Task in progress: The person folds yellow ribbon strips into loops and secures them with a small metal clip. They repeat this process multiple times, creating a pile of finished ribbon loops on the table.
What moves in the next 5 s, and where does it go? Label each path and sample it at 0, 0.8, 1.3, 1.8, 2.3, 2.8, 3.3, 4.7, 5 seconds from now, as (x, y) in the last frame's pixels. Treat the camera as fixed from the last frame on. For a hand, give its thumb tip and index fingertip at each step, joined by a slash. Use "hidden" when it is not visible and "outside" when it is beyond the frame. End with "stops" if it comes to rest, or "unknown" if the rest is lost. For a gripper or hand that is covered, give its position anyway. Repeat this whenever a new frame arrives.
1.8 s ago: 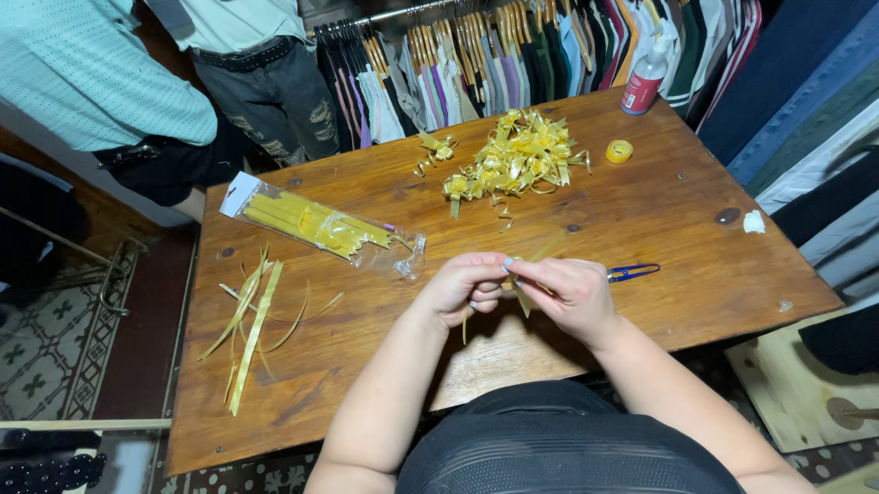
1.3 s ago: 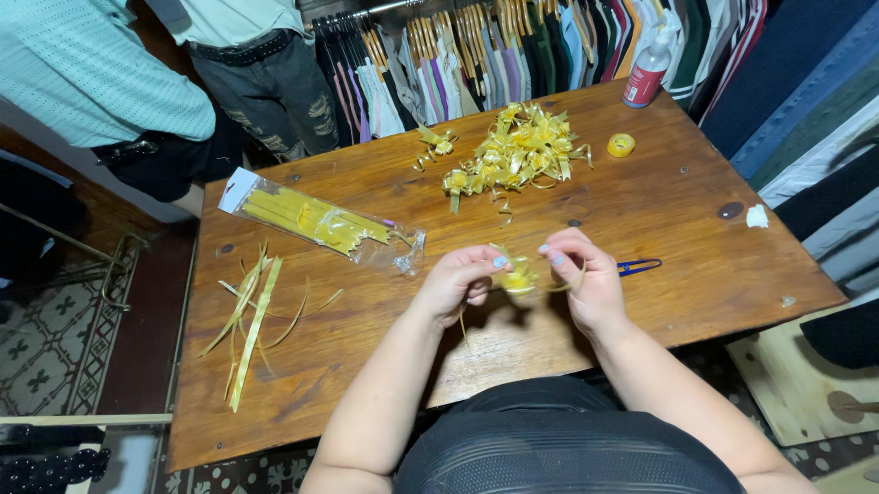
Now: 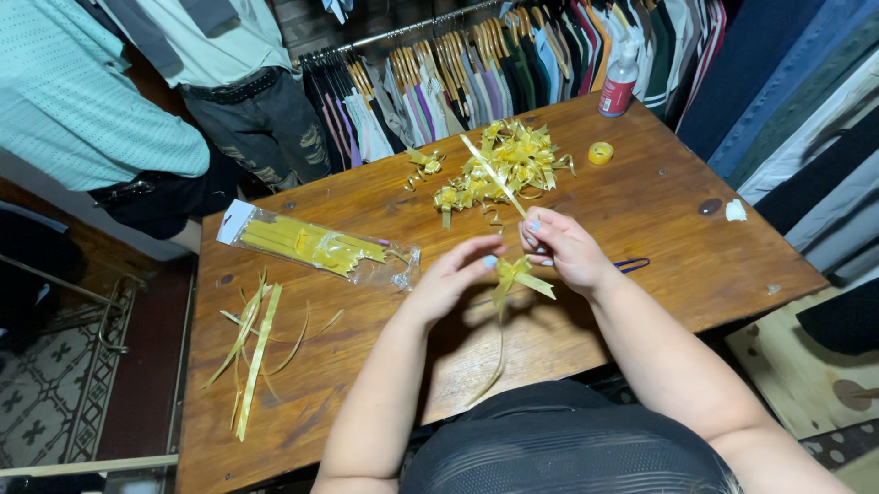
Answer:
yellow ribbon bow: (512, 273) (493, 240) (471, 222) (493, 225) (516, 242) (528, 245) (534, 251) (533, 266) (538, 265)
blue thread snips: (628, 265) (628, 265) (628, 265) (596, 275) (561, 254) (562, 253) (571, 261) (563, 268) (566, 278)
left hand: (494, 263)/(503, 238) (480, 240)/(482, 237) (453, 218)/(460, 217) (475, 222)/(483, 218) (503, 238)/(507, 236) (512, 245)/(514, 245) (518, 250)/(522, 249) (527, 268)/(529, 273) (529, 265)/(530, 272)
right hand: (526, 220)/(534, 242) (526, 287)/(527, 308) (597, 286)/(590, 269) (603, 286)/(594, 271) (534, 259)/(542, 252) (530, 263)/(559, 257) (533, 267)/(566, 261) (532, 273)/(560, 277) (535, 281)/(564, 285)

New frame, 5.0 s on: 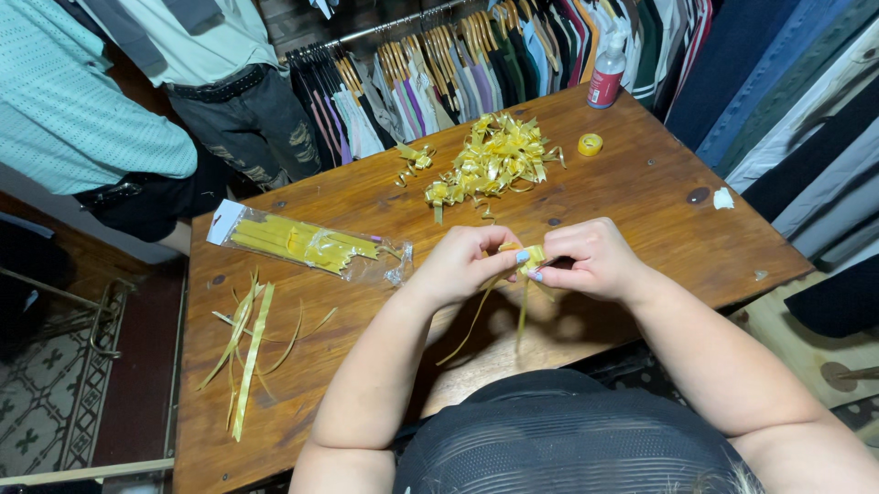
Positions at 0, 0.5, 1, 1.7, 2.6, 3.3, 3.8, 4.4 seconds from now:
yellow ribbon bow: (532, 257) (514, 238) (503, 222) (465, 195) (520, 213) (530, 213) (531, 219) (468, 181)
blue thread snips: (558, 263) (569, 282) (592, 307) (649, 367) (542, 241) (539, 232) (548, 241) (580, 320)
left hand: (522, 257)/(523, 264) (505, 238)/(508, 245) (490, 221)/(494, 226) (451, 190)/(449, 201) (507, 210)/(503, 219) (514, 211)/(508, 230) (518, 215)/(516, 224) (455, 177)/(454, 185)
right hand: (528, 272)/(558, 276) (536, 290)/(556, 295) (560, 318)/(578, 321) (627, 390)/(631, 375) (502, 245)/(527, 245) (503, 237)/(533, 244) (515, 237)/(539, 248) (552, 330)/(568, 331)

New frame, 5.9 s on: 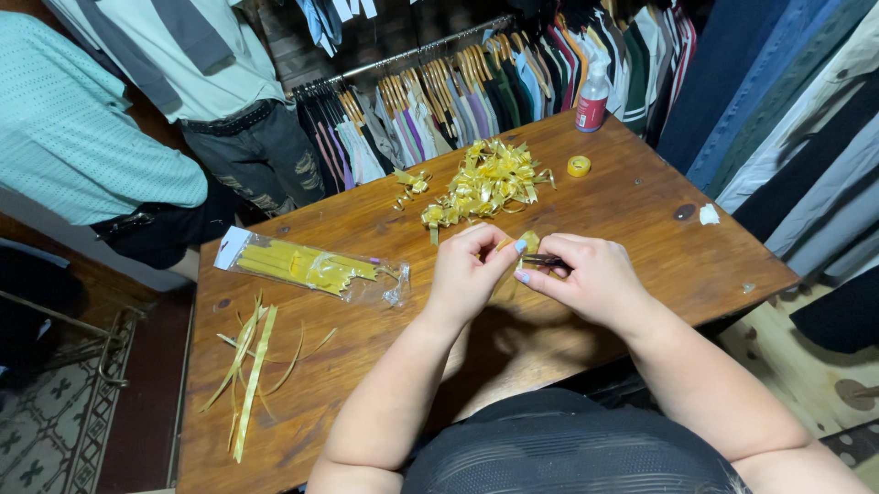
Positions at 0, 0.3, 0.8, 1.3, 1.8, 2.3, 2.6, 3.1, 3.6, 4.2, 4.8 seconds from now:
yellow ribbon bow: (529, 244) (533, 245) (513, 233) (509, 233) (522, 242) (536, 255) (533, 258) (506, 233) (441, 195) (455, 164) hidden
blue thread snips: (547, 261) (554, 263) (579, 311) (563, 268) (546, 258) (558, 271) (565, 287) (581, 334) (708, 398) (725, 384) (671, 324)
left hand: (519, 246)/(512, 258) (527, 246)/(518, 259) (503, 231)/(497, 238) (498, 229)/(488, 242) (516, 244)/(505, 257) (527, 256)/(520, 263) (523, 252)/(518, 259) (495, 229)/(492, 234) (432, 190)/(426, 208) (450, 159)/(453, 157) (410, 214)/(421, 202)
right hand: (518, 274)/(545, 272) (520, 264)/(543, 274) (541, 318)/(567, 327) (533, 287)/(556, 275) (514, 261)/(543, 269) (528, 273)/(548, 284) (536, 289)/(555, 299) (547, 344)/(565, 349) (700, 414)/(681, 411) (722, 390)/(704, 402) (650, 329)/(651, 346)

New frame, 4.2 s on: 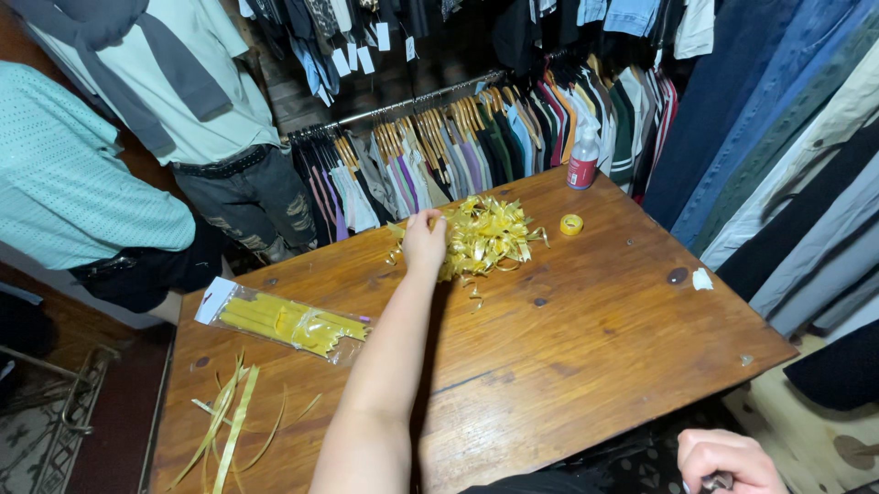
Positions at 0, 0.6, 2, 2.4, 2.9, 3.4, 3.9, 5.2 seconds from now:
blue thread snips: (717, 482) (660, 406) (542, 344) (540, 342) (540, 343) (540, 339) (569, 321) (581, 322)
bunch of flat yellow ribbon strips: hidden hidden (289, 318) (288, 318) (302, 316) (402, 353) (423, 357) (410, 385)
thin yellow ribbon scrap: hidden hidden hidden hidden hidden (469, 397) (474, 450) (307, 421)
left hand: (438, 219)/(441, 216) (397, 277)/(408, 265) (353, 337)/(341, 313) (335, 344)/(345, 312) (379, 319)/(367, 311) (489, 327)/(477, 300) (483, 395)/(468, 345) (305, 430)/(306, 426)
right hand: (714, 493)/outside (639, 412)/(641, 427) (528, 352)/(539, 353) (527, 351)/(537, 352) (527, 352)/(538, 353) (525, 347)/(532, 346) (565, 328)/(561, 313) (580, 330)/(575, 309)

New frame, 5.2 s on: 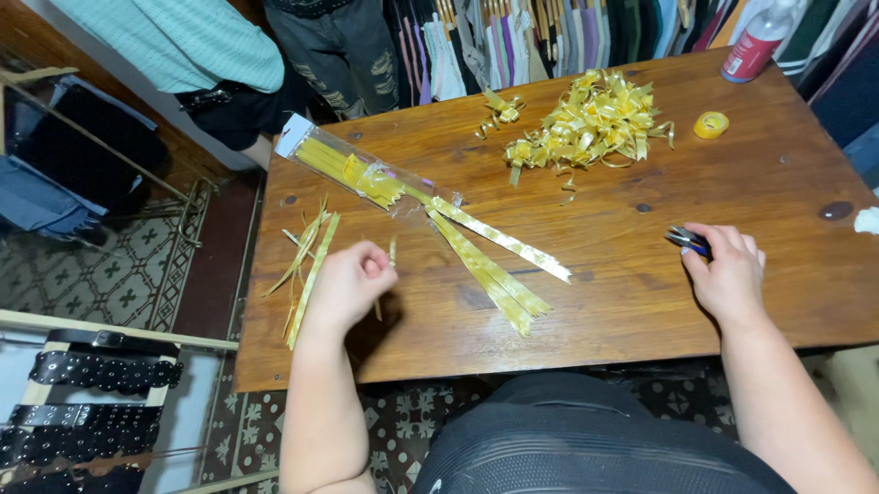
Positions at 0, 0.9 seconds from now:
thin yellow ribbon scrap: (389, 272) (337, 234)
left hand: (385, 279)/(386, 276) (507, 250)/(520, 235)

